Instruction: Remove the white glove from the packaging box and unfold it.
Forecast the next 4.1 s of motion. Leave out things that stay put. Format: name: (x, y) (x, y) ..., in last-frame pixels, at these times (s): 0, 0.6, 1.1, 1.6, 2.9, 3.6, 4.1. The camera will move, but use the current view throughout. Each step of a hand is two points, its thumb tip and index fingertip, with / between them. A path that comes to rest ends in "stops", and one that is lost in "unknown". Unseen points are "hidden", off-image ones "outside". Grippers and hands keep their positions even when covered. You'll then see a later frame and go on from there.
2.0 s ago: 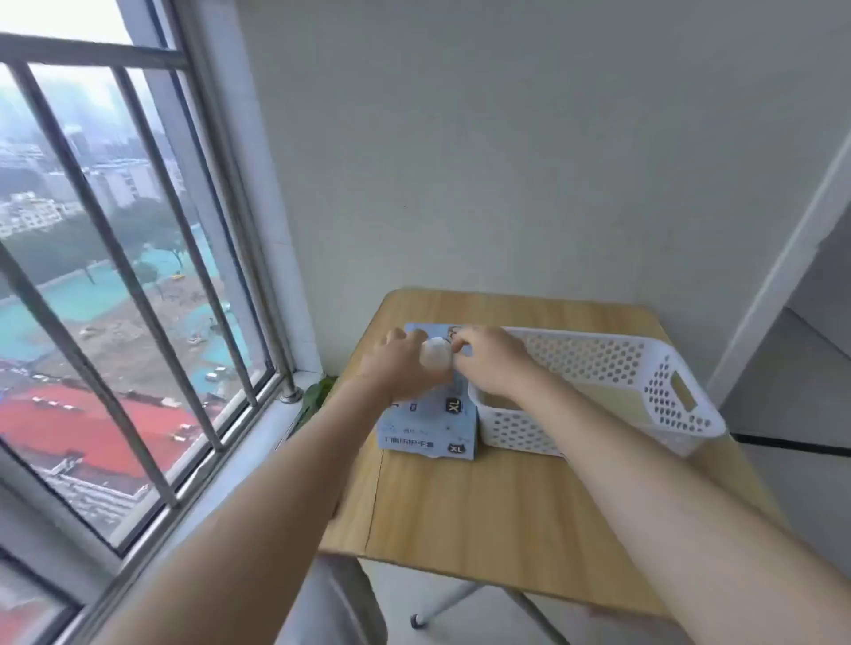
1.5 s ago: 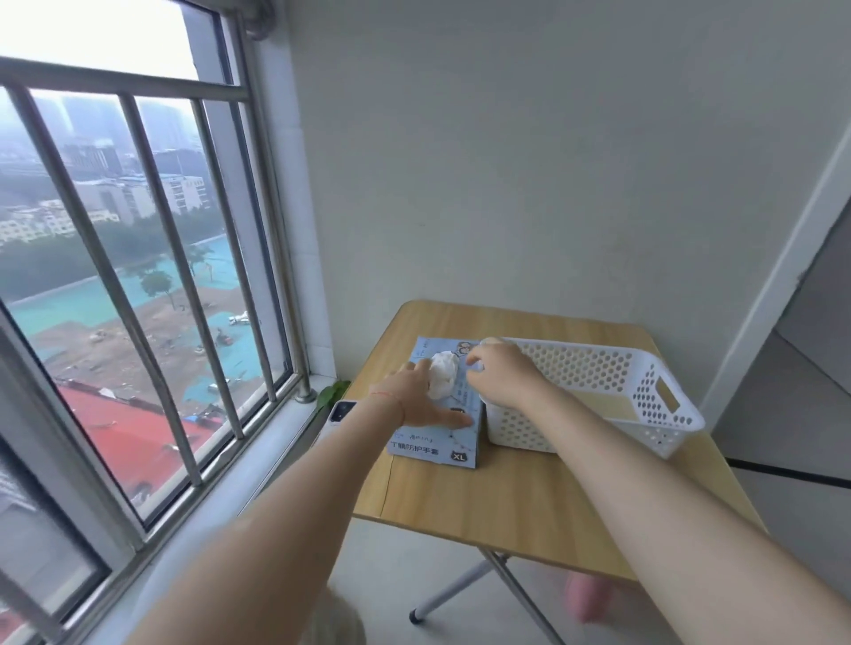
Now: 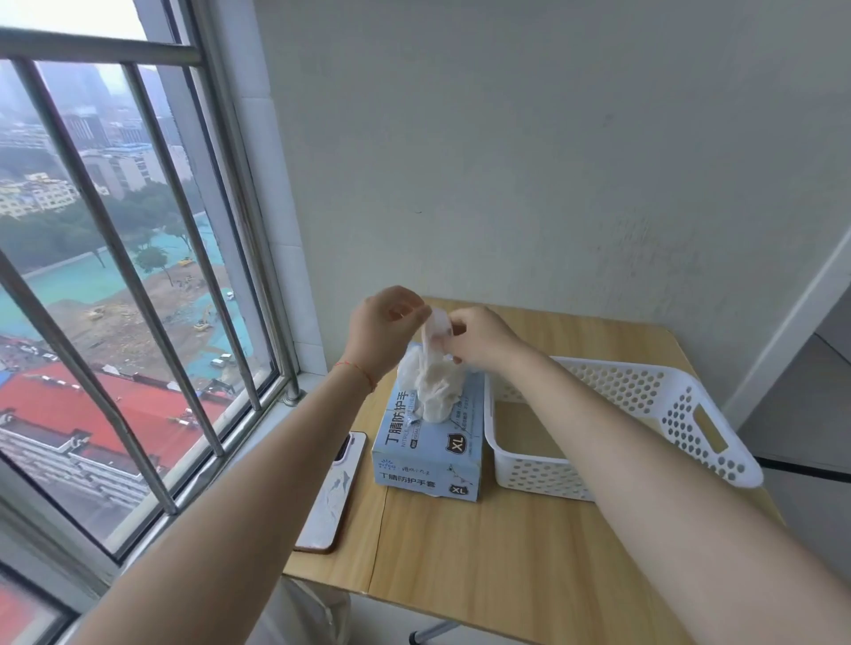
white disposable glove: (432, 362) (442, 331) (445, 337) (448, 329) (445, 301) (449, 288) (459, 311)
left hand: (424, 309)/(423, 310) (442, 398)/(415, 342) (478, 408)/(443, 411) (473, 427)/(453, 367) (441, 368)/(429, 376) (440, 379)/(436, 379) (434, 320)/(428, 305)
right hand: (433, 339)/(442, 345) (463, 285)/(471, 298) (470, 308)/(466, 315) (484, 304)/(473, 311) (479, 260)/(484, 268) (487, 234)/(490, 243) (464, 248)/(482, 264)

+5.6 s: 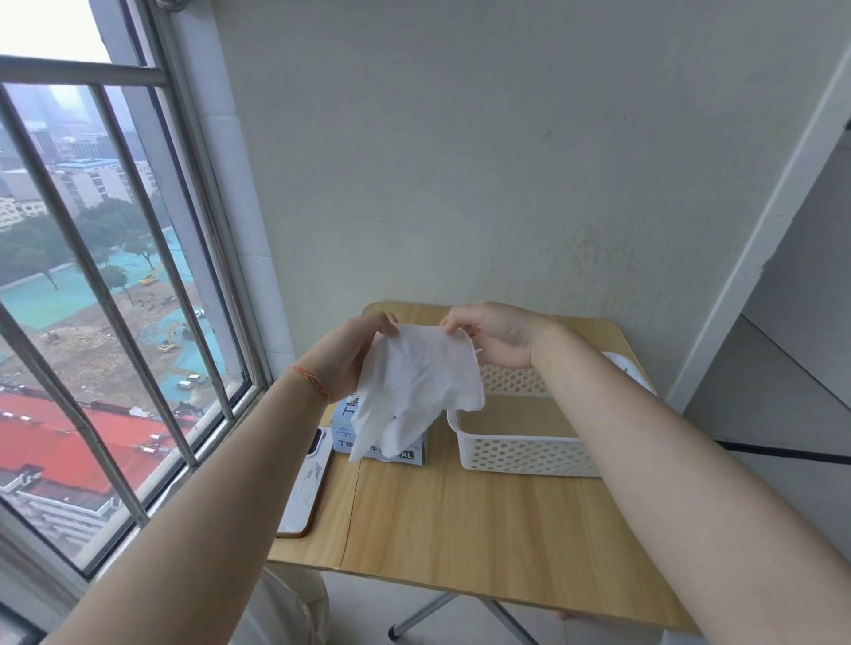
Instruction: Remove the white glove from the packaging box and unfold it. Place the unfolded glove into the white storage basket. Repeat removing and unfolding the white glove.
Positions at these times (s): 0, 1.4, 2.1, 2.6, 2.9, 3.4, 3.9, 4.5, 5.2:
white disposable glove: (412, 383) (525, 405) (537, 416) (537, 415) (545, 417) (538, 415) (498, 410) stops
left hand: (398, 339)/(393, 338) (502, 386)/(496, 377) (492, 425)/(484, 375) (483, 400)/(472, 402) (498, 417)/(506, 424) (476, 386)/(467, 393) (467, 335)/(461, 341) (378, 320)/(383, 326) (384, 334)/(378, 336)
right hand: (440, 332)/(446, 335) (573, 377)/(572, 360) (599, 400)/(576, 354) (598, 404)/(577, 397) (596, 398)/(574, 392) (597, 400)/(576, 394) (533, 354)/(516, 348) (402, 322)/(402, 328) (387, 321)/(391, 318)

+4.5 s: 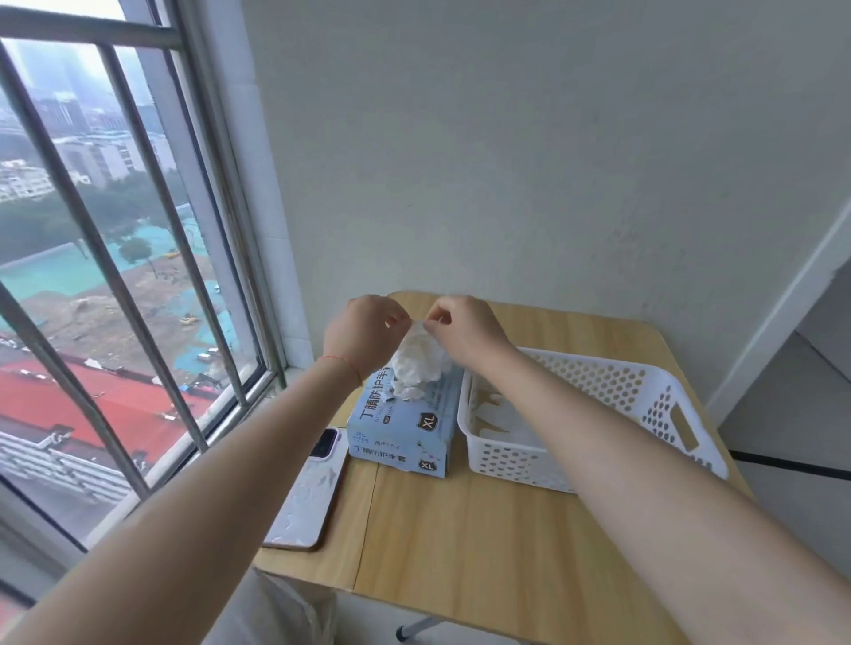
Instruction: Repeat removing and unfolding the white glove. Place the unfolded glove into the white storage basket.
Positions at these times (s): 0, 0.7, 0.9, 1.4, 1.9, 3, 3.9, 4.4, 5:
white disposable glove: (416, 356) (423, 355) (422, 353) (425, 284) (460, 314) (456, 347) (524, 404) (572, 432) (575, 432)
left hand: (402, 316)/(407, 324) (408, 332)/(401, 334) (408, 324)/(399, 326) (401, 352)/(383, 326) (424, 288)/(428, 288) (440, 324)/(448, 326) (530, 375)/(518, 381) (546, 399)/(546, 396) (504, 393)/(512, 393)
right hand: (428, 320)/(427, 326) (412, 319)/(417, 315) (417, 307)/(417, 314) (457, 241)/(447, 240) (494, 268)/(511, 269) (483, 301)/(488, 308) (587, 377)/(583, 379) (633, 420)/(628, 367) (636, 423)/(626, 380)

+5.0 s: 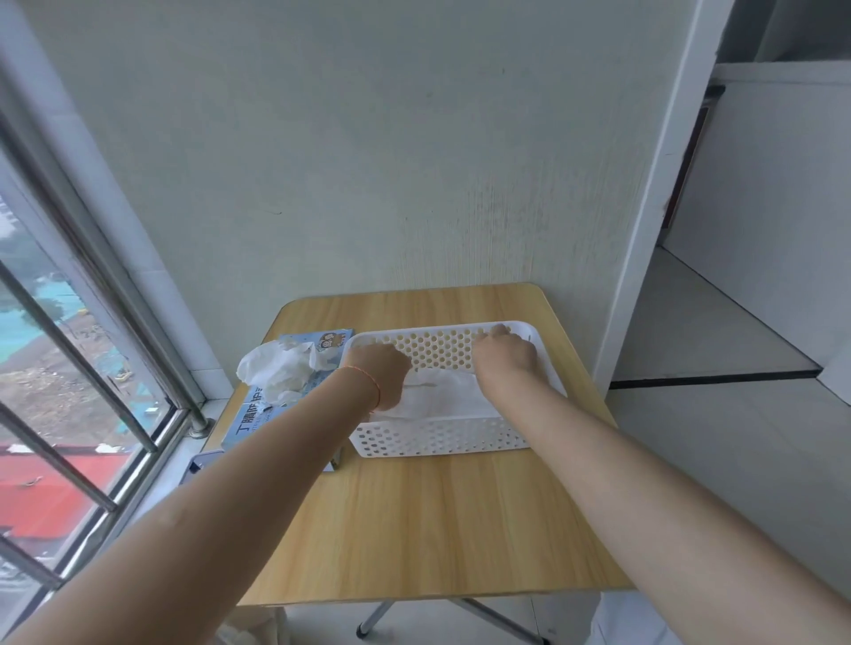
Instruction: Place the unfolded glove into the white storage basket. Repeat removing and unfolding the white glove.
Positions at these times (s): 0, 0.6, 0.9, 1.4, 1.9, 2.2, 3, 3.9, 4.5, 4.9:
white disposable glove: (439, 396) (379, 403) stops
white disposable glove: (277, 366) (281, 374) (278, 367) (276, 347) (291, 352) (282, 365) (297, 338) (324, 319) (356, 327) (300, 377)
left hand: (381, 376)/(393, 374) (261, 353)/(269, 341) (242, 363)/(251, 356) (243, 326)/(256, 311) (274, 367)/(268, 349) (259, 338)/(256, 332) (276, 334)/(277, 337) (275, 321)/(302, 296) (293, 303)/(305, 305) (316, 308)/(334, 310)
right hand: (504, 375)/(493, 338) (289, 333)/(304, 334) (293, 332)/(292, 339) (301, 277)/(290, 288) (286, 280)/(301, 299) (257, 345)/(270, 336) (307, 294)/(296, 291) (343, 274)/(332, 270) (364, 306)/(362, 304) (287, 303)/(306, 289)

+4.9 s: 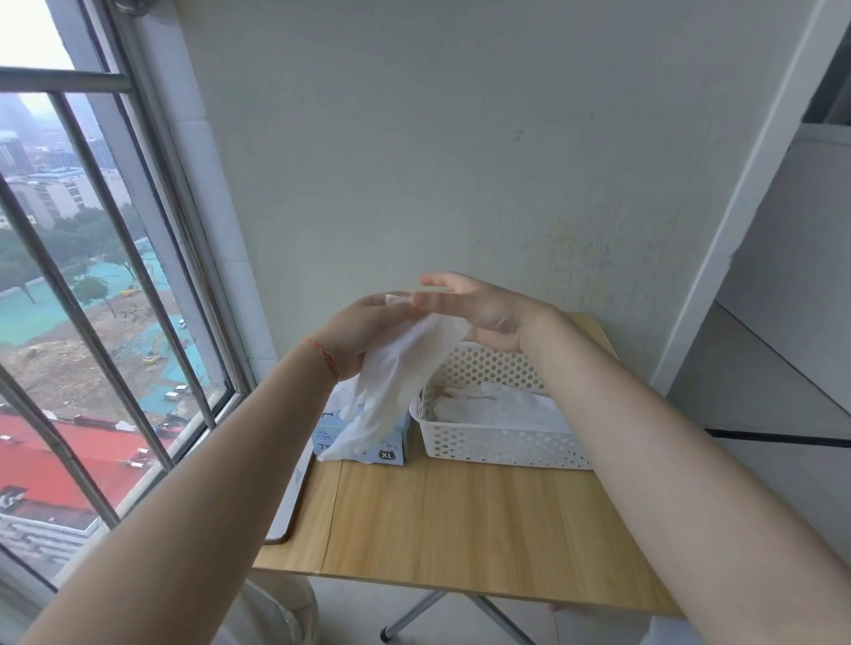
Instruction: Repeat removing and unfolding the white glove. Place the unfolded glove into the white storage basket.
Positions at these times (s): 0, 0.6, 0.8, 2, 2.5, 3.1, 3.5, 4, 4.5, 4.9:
white disposable glove: (396, 372) (442, 389) (421, 383) (529, 398) (539, 399) (477, 412) stops
white disposable glove: hidden (376, 340) (376, 340) (376, 340) (376, 340) (376, 340) (389, 347) (394, 323) (411, 323) (388, 350)
left hand: (424, 312)/(432, 316) (424, 386)/(426, 386) (409, 370)/(416, 369) (490, 377)/(483, 357) (477, 420)/(477, 414) (424, 366)/(417, 353) (361, 354)/(354, 343) (371, 355)/(366, 350) (403, 305)/(406, 308) (366, 304)/(367, 311)
right hand: (406, 304)/(407, 294) (417, 321)/(424, 323) (428, 316)/(432, 321) (564, 379)/(564, 343) (571, 393)/(565, 346) (483, 354)/(474, 340) (412, 326)/(421, 334) (408, 285)/(413, 295) (407, 277)/(411, 292) (399, 351)/(403, 348)

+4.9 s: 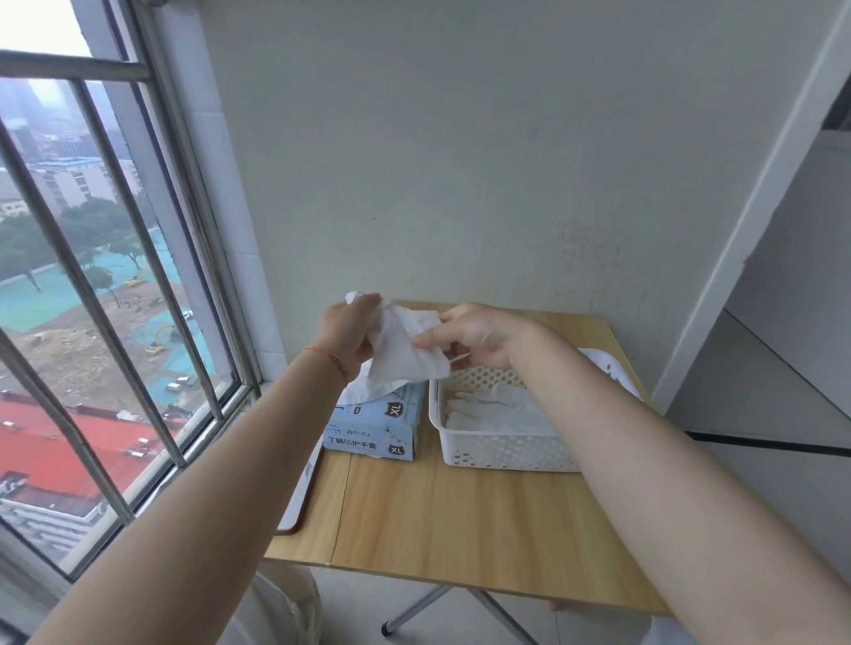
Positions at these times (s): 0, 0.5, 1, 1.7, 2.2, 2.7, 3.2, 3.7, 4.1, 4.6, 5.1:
white disposable glove: (399, 346) (416, 373) (429, 365) (433, 350) (392, 360) (476, 393) (516, 414) (530, 413) (554, 399) (539, 412) (535, 415)
left hand: (380, 299)/(381, 306) (410, 319)/(423, 295) (391, 345)/(402, 342) (413, 347)/(426, 352) (383, 328)/(379, 335) (474, 358)/(470, 361) (503, 374)/(503, 373) (492, 415)/(478, 416) (526, 386)/(540, 388) (505, 380)/(515, 366) (510, 410)/(508, 405)
right hand: (413, 347)/(416, 344) (419, 339)/(406, 330) (441, 327)/(447, 322) (421, 288)/(430, 292) (453, 322)/(437, 318) (519, 356)/(524, 366) (574, 389)/(568, 372) (589, 396)/(584, 359) (559, 342)/(560, 348) (593, 391)/(587, 364) (584, 380)/(573, 356)

